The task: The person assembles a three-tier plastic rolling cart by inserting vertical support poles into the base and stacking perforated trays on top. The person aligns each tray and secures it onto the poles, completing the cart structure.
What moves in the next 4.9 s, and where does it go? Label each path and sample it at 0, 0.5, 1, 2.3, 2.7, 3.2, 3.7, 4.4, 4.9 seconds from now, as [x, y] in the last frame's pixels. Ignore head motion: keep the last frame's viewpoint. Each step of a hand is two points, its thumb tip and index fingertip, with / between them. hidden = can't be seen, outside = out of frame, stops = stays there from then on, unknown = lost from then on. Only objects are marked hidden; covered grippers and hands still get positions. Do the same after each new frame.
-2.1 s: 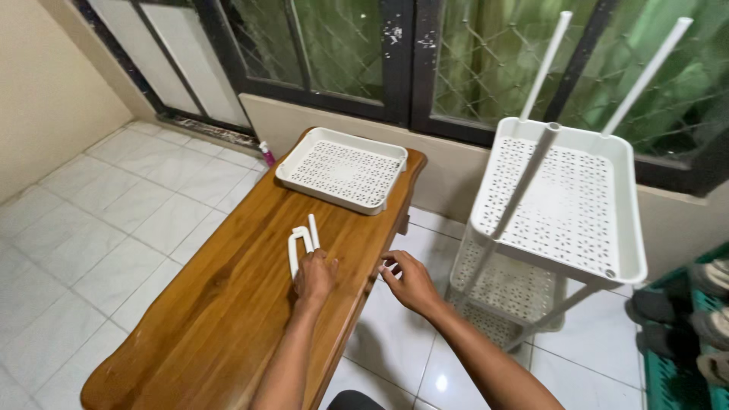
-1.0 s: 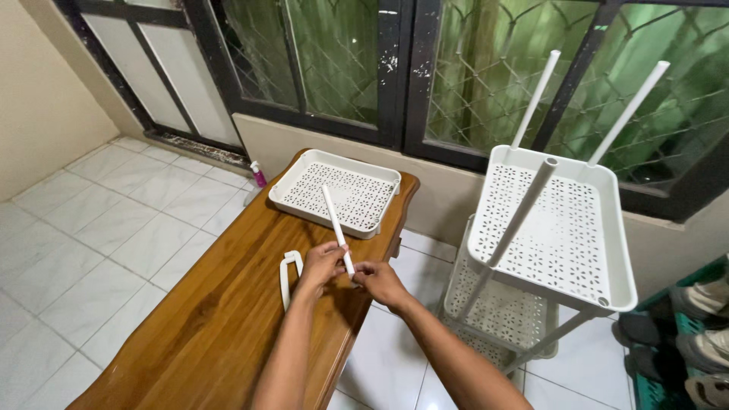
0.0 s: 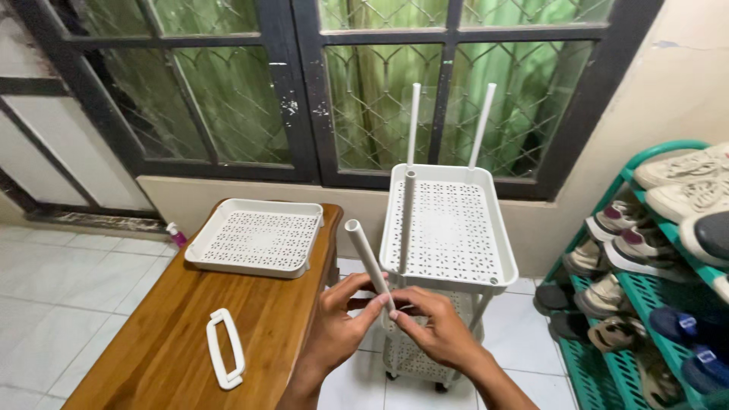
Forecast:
white plastic support pole: [371, 269] [500, 219] [507, 223] [513, 231] [512, 232] [508, 232] [522, 233] [532, 220] [532, 220]
white tiered rolling cart: [439, 262] [439, 262] [439, 262] [439, 262] [439, 262] [441, 264] [445, 263] [454, 258] [454, 258]
left hand: [385, 298]/[384, 277] [497, 248]/[501, 232] [500, 247]/[502, 233] [505, 256]/[510, 248] [504, 257]/[508, 249] [407, 263]/[400, 256] [407, 280]/[403, 273] [304, 258]/[302, 272] [302, 267]/[293, 274]
right hand: [393, 316]/[386, 300] [495, 274]/[491, 258] [497, 272]/[492, 261] [498, 283]/[498, 268] [494, 282]/[494, 270] [490, 286]/[497, 271] [501, 286]/[508, 280] [483, 321]/[503, 311] [385, 351]/[386, 323]

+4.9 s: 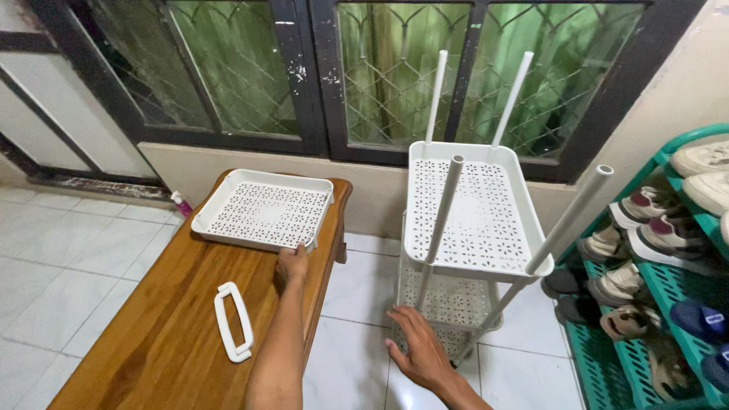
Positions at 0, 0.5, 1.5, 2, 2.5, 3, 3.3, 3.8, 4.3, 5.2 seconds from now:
white perforated plastic tray: [264, 211] [261, 215] [274, 228] [302, 232] [295, 177] [299, 176] [279, 170] [269, 225] [312, 260] [301, 201]
left hand: [304, 248]/[294, 255] [311, 280]/[290, 257] [276, 275]/[249, 264] [272, 281]/[261, 263] [246, 255]/[232, 224] [246, 257]/[231, 234] [178, 219]/[242, 211] [201, 275]/[246, 268] [233, 295]/[254, 274] [245, 252]/[221, 223]
right hand: [389, 343]/[391, 314] [325, 263]/[326, 232] [329, 240]/[348, 219] [347, 256]/[365, 247] [362, 232]/[361, 225] [372, 239]/[369, 224] [380, 221]/[373, 199] [372, 194]/[368, 180] [374, 209]/[358, 215] [371, 255]/[380, 227]

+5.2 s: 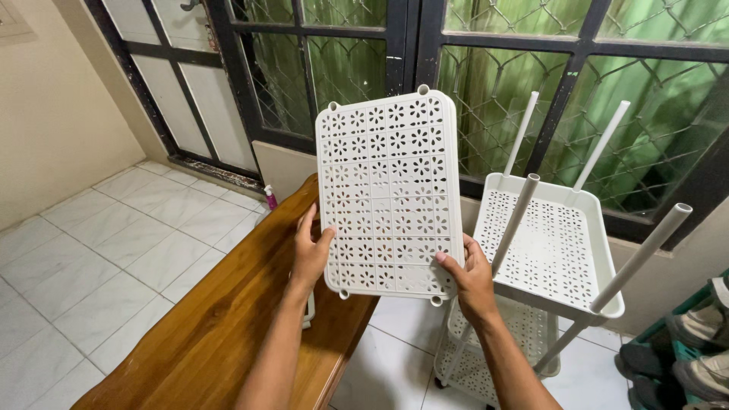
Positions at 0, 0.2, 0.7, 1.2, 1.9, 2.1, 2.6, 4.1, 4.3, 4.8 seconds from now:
white perforated plastic tray: [387, 196] [393, 166] [371, 187] [375, 201] [482, 116] [563, 108] [608, 122] [599, 131] [603, 132] [606, 130]
left hand: [334, 228]/[319, 204] [390, 242]/[354, 210] [322, 218]/[324, 206] [318, 222]/[328, 214] [380, 111]/[409, 106] [467, 93]/[481, 97] [521, 101]/[538, 110] [510, 109]/[528, 115] [510, 110]/[529, 117] [509, 134]/[535, 155]
right hand: [439, 252]/[449, 233] [404, 257]/[437, 228] [425, 240]/[454, 205] [451, 238]/[446, 226] [638, 151]/[608, 131] outside/[698, 128] outside outside/[716, 152] outside/[718, 157] outside/[673, 178]

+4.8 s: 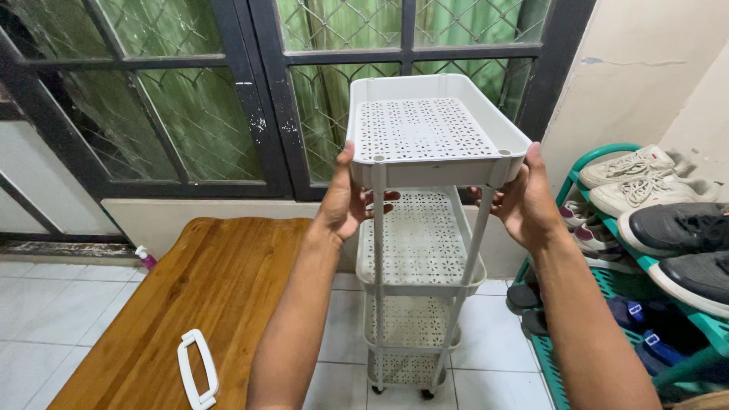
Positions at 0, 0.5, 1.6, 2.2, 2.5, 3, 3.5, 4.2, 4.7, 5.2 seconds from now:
white perforated plastic tray: [428, 128] [426, 129] [431, 125] [428, 130] [425, 129] [424, 131] [452, 126] stops
left hand: [348, 148]/[383, 160] [360, 152]/[386, 161] [357, 152]/[377, 173] [361, 158]/[385, 173] [367, 162]/[389, 176] [373, 168]/[383, 172] [394, 252]/[353, 232] [356, 252]/[348, 238] [349, 233]/[336, 221] [416, 298]/[380, 274]
right hand: [537, 145]/[482, 156] [524, 146]/[478, 150] [532, 154]/[481, 161] [516, 153]/[484, 156] [509, 155]/[478, 164] [506, 161]/[484, 165] [484, 234]/[488, 225] [444, 291]/[443, 288] [425, 288]/[426, 270] [507, 241]/[506, 224]

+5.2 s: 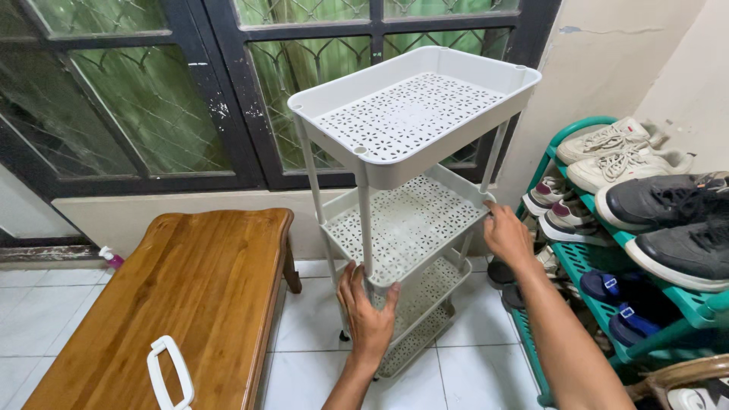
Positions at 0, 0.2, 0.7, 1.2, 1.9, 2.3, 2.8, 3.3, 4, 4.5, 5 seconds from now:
white tiered rolling cart: [404, 239] [406, 239] [405, 237] [406, 232] [408, 232] [406, 233] [414, 239] [419, 236] [403, 246] [402, 245] [410, 253]
left hand: [399, 286]/[360, 265] [396, 285]/[360, 264] [368, 276]/[336, 251] [333, 243]/[322, 226] [403, 286]/[390, 253] [398, 281]/[377, 243] [358, 252]/[353, 211] [426, 283]/[413, 261] [384, 290]/[378, 273] [363, 286]/[359, 271] [370, 290]/[366, 276]
right hand: [487, 220]/[486, 202] [482, 223]/[486, 204] [480, 239]/[485, 222] [466, 262]/[476, 240] [508, 202]/[503, 196] [499, 219]/[492, 219] [440, 266]/[444, 257] [514, 227]/[520, 216] [473, 257]/[466, 250] [459, 274]/[459, 263] [489, 372]/[493, 351]

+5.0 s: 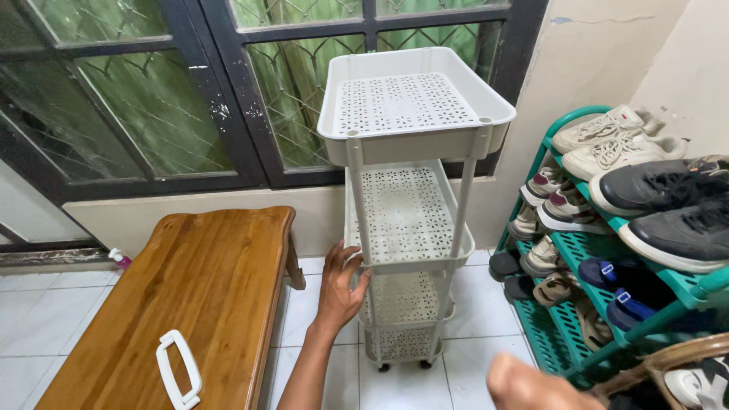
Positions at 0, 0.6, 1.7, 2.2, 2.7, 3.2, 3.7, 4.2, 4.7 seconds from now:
left hand: [367, 271]/[363, 258] [355, 221]/[348, 203] [354, 169]/[372, 164] [354, 170]/[373, 167] [327, 140]/[365, 152] [339, 129]/[364, 146] [398, 194]/[361, 174] [437, 134]/[468, 99] [435, 141]/[468, 109]
right hand: [479, 336]/[483, 318] [470, 353]/[472, 328] [403, 135]/[392, 121] [406, 136]/[396, 123] [405, 137]/[397, 124] [405, 135]/[395, 123] [473, 190]/[522, 151] [464, 164]/[518, 106] [467, 165]/[508, 105]

